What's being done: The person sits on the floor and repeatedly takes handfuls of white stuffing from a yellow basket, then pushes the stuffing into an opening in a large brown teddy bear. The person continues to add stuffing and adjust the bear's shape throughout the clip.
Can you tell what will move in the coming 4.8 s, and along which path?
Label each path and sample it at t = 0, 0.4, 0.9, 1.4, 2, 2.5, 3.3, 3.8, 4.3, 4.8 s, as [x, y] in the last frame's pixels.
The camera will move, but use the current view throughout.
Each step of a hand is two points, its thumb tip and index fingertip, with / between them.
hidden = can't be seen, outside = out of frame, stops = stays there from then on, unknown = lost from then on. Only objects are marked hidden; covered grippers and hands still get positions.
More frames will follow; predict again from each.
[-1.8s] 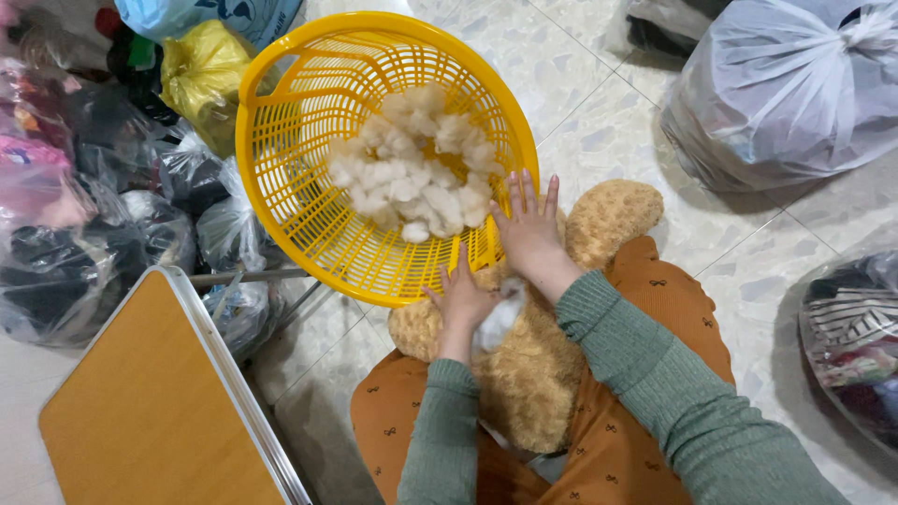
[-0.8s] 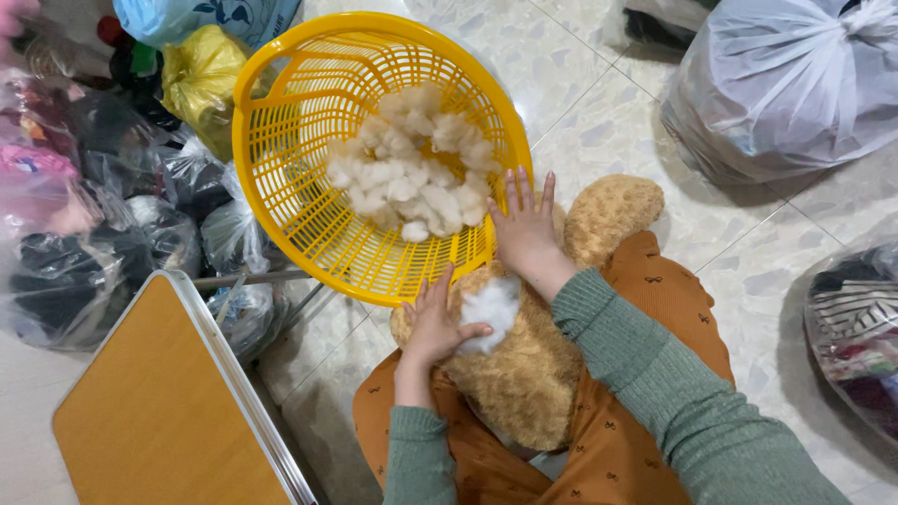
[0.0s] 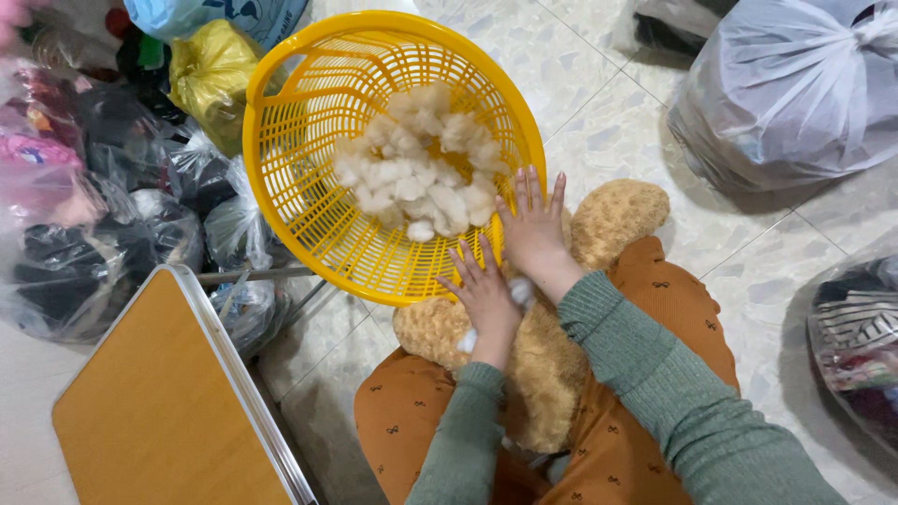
left hand: [524, 291]/[477, 235] [504, 297]/[456, 245] [508, 268]/[500, 260] [513, 285]/[500, 261] [522, 260]/[519, 258] [509, 307]/[499, 261] [527, 276]/[512, 267] [524, 287]/[504, 262] [524, 267]/[519, 262] [528, 283]/[518, 271]

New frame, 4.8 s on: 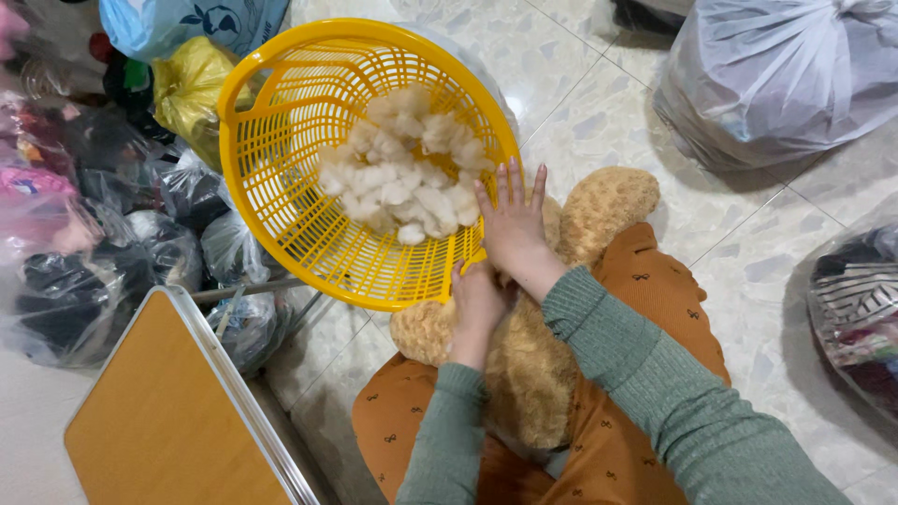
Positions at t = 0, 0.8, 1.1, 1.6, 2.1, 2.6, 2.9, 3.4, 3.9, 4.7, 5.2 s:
brown teddy bear: [528, 339] [522, 346] [522, 342] [523, 331] [516, 315] [494, 321] [500, 324] [518, 319] [513, 322] [525, 340] [521, 342]
left hand: [514, 281]/[503, 269] [467, 324]/[447, 307] [473, 349]/[450, 325] [492, 332]/[469, 301] [517, 358]/[488, 321] [502, 363]/[469, 329] [507, 358]/[473, 327] [526, 353]/[484, 308] [523, 354]/[488, 338] [533, 381]/[511, 361] [530, 383]/[497, 351]
right hand: [489, 233]/[479, 182] [483, 233]/[475, 182] [497, 248]/[486, 202] [535, 319]/[533, 297] [544, 321]/[533, 292] [526, 334]/[511, 296] [530, 328]/[518, 293] [538, 342]/[528, 304] [538, 342]/[527, 305] [543, 341]/[535, 312] [542, 345]/[527, 312]

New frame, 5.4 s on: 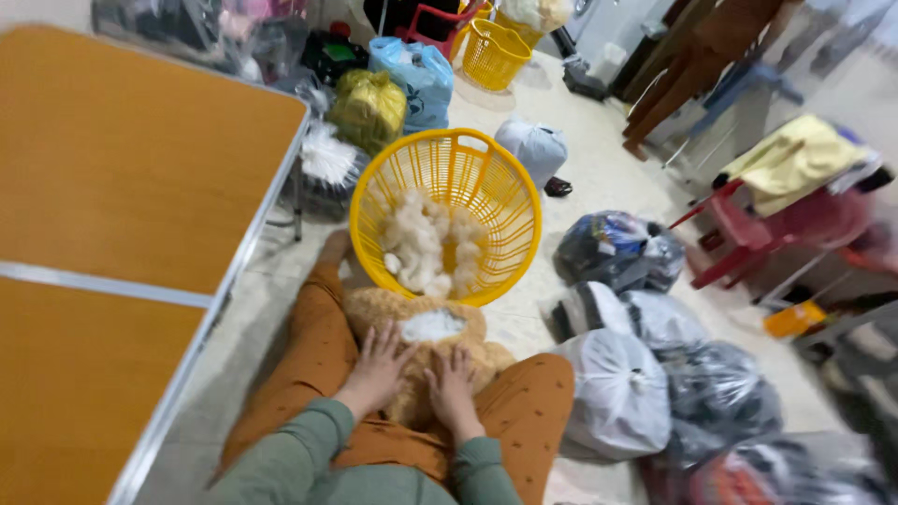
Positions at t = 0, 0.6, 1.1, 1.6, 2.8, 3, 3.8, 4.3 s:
brown teddy bear: [424, 356] [423, 346] [425, 356] [426, 358] [433, 332] [429, 329] [437, 331] [444, 324]
yellow plastic basket: [446, 217] [446, 217] [446, 217] [446, 217] [446, 217] [446, 217] [446, 217] [440, 243]
left hand: [406, 380]/[416, 340] [410, 373]/[415, 333] [423, 341]/[413, 300] [416, 347]/[409, 320] [448, 357]/[447, 334] [448, 356]/[447, 333] [451, 358]/[438, 341] [441, 351]/[426, 345]
right hand: [425, 370]/[437, 347] [424, 368]/[435, 343] [423, 370]/[433, 349] [428, 368]/[437, 347] [459, 356]/[476, 334] [459, 349]/[476, 333] [487, 297]/[516, 289] [480, 307]/[481, 312]

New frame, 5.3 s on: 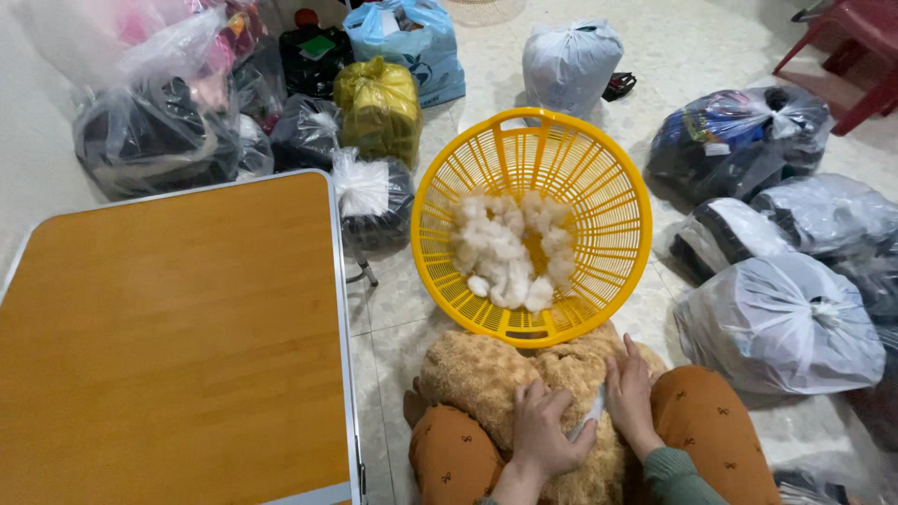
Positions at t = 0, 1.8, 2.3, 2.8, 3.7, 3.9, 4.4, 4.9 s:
brown teddy bear: [554, 397] [592, 422] [588, 435] [593, 436] [593, 421] [594, 428] [583, 429] [582, 434]
left hand: [589, 424]/[570, 418] [549, 441]/[525, 418] [577, 437]/[549, 416] [580, 422]/[560, 417] [634, 425]/[623, 421] [599, 408]/[575, 397] [540, 404]/[515, 368] [548, 409]/[519, 366]

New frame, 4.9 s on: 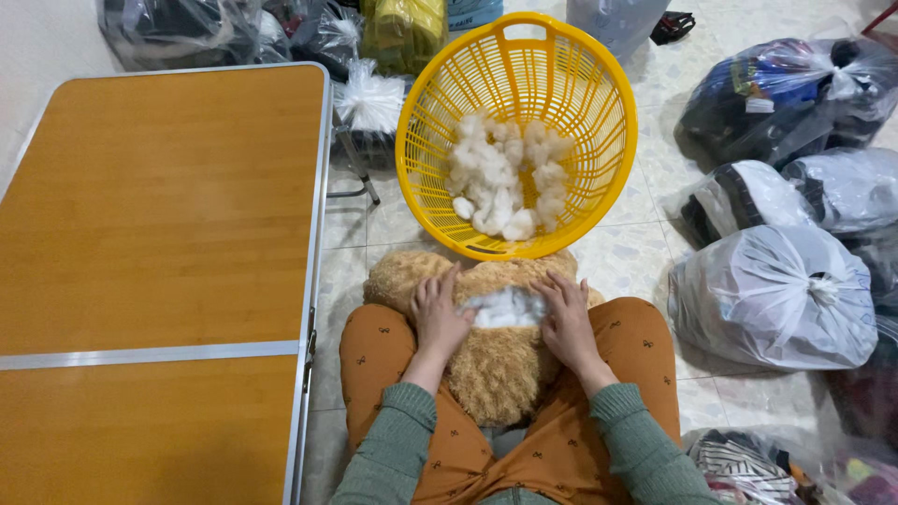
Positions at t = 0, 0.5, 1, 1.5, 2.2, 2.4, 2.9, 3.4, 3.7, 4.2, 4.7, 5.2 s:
brown teddy bear: [498, 337] [498, 335] [498, 336] [498, 336] [499, 337] [499, 337] [505, 336] [507, 337] [507, 337] [496, 325] [504, 299] [488, 343]
left hand: [474, 311]/[457, 268] [480, 307]/[473, 274] [472, 302]/[463, 275] [501, 302]/[478, 259] [493, 300]/[479, 265] [488, 302]/[475, 273] [492, 300]/[476, 270] [497, 299]/[478, 271] [490, 302]/[477, 274] [479, 295]/[463, 270] [479, 314]/[460, 291] [490, 308]/[475, 273]
right hand: [549, 319]/[534, 284] [550, 318]/[537, 281] [547, 316]/[535, 278] [546, 320]/[536, 281] [543, 320]/[536, 280] [543, 320]/[536, 280] [545, 317]/[540, 277] [545, 314]/[538, 284] [546, 313]/[540, 286] [514, 274]/[532, 222] [388, 132]/[362, 79] [524, 293]/[515, 260]

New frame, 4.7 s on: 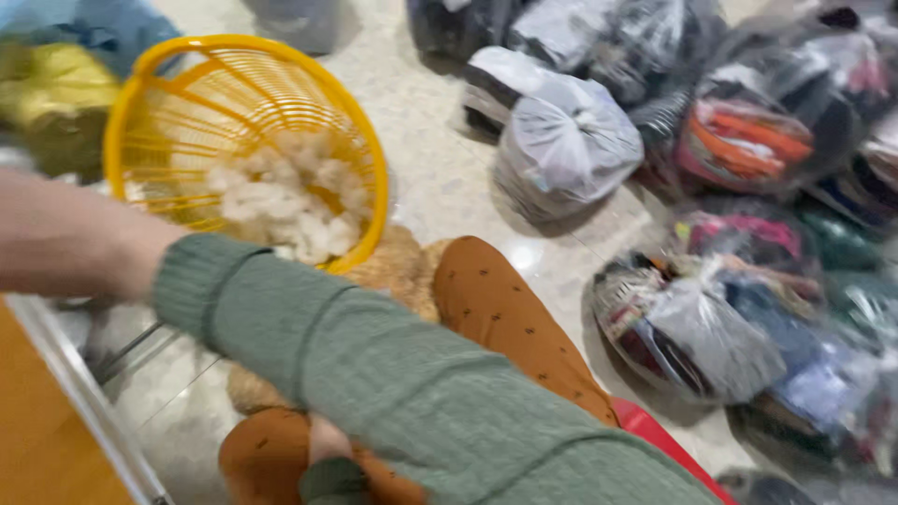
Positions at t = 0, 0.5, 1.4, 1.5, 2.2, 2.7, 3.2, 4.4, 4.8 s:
brown teddy bear: [358, 316] [362, 370] [349, 344] [350, 343] [337, 335] [339, 335] [333, 355] [354, 355] [354, 355]
handful of white stuffing: hidden hidden hidden hidden [345, 227] [339, 241] [341, 278] [364, 298] hidden
left hand: [345, 347]/[314, 342] [340, 340]/[307, 320] [293, 318]/[272, 316] [298, 314]/[272, 310] [313, 301]/[291, 299] [306, 299]/[289, 295] [315, 304]/[285, 283] [312, 311]/[307, 312] [310, 310]/[306, 307]
right hand: [42, 292]/outside [355, 307]/[324, 286] [335, 255]/[322, 229] [338, 253]/[325, 227] [353, 258]/[339, 233] [336, 242]/[339, 240] [352, 279]/[344, 268] [360, 265]/[332, 237] [352, 296]/[348, 273]

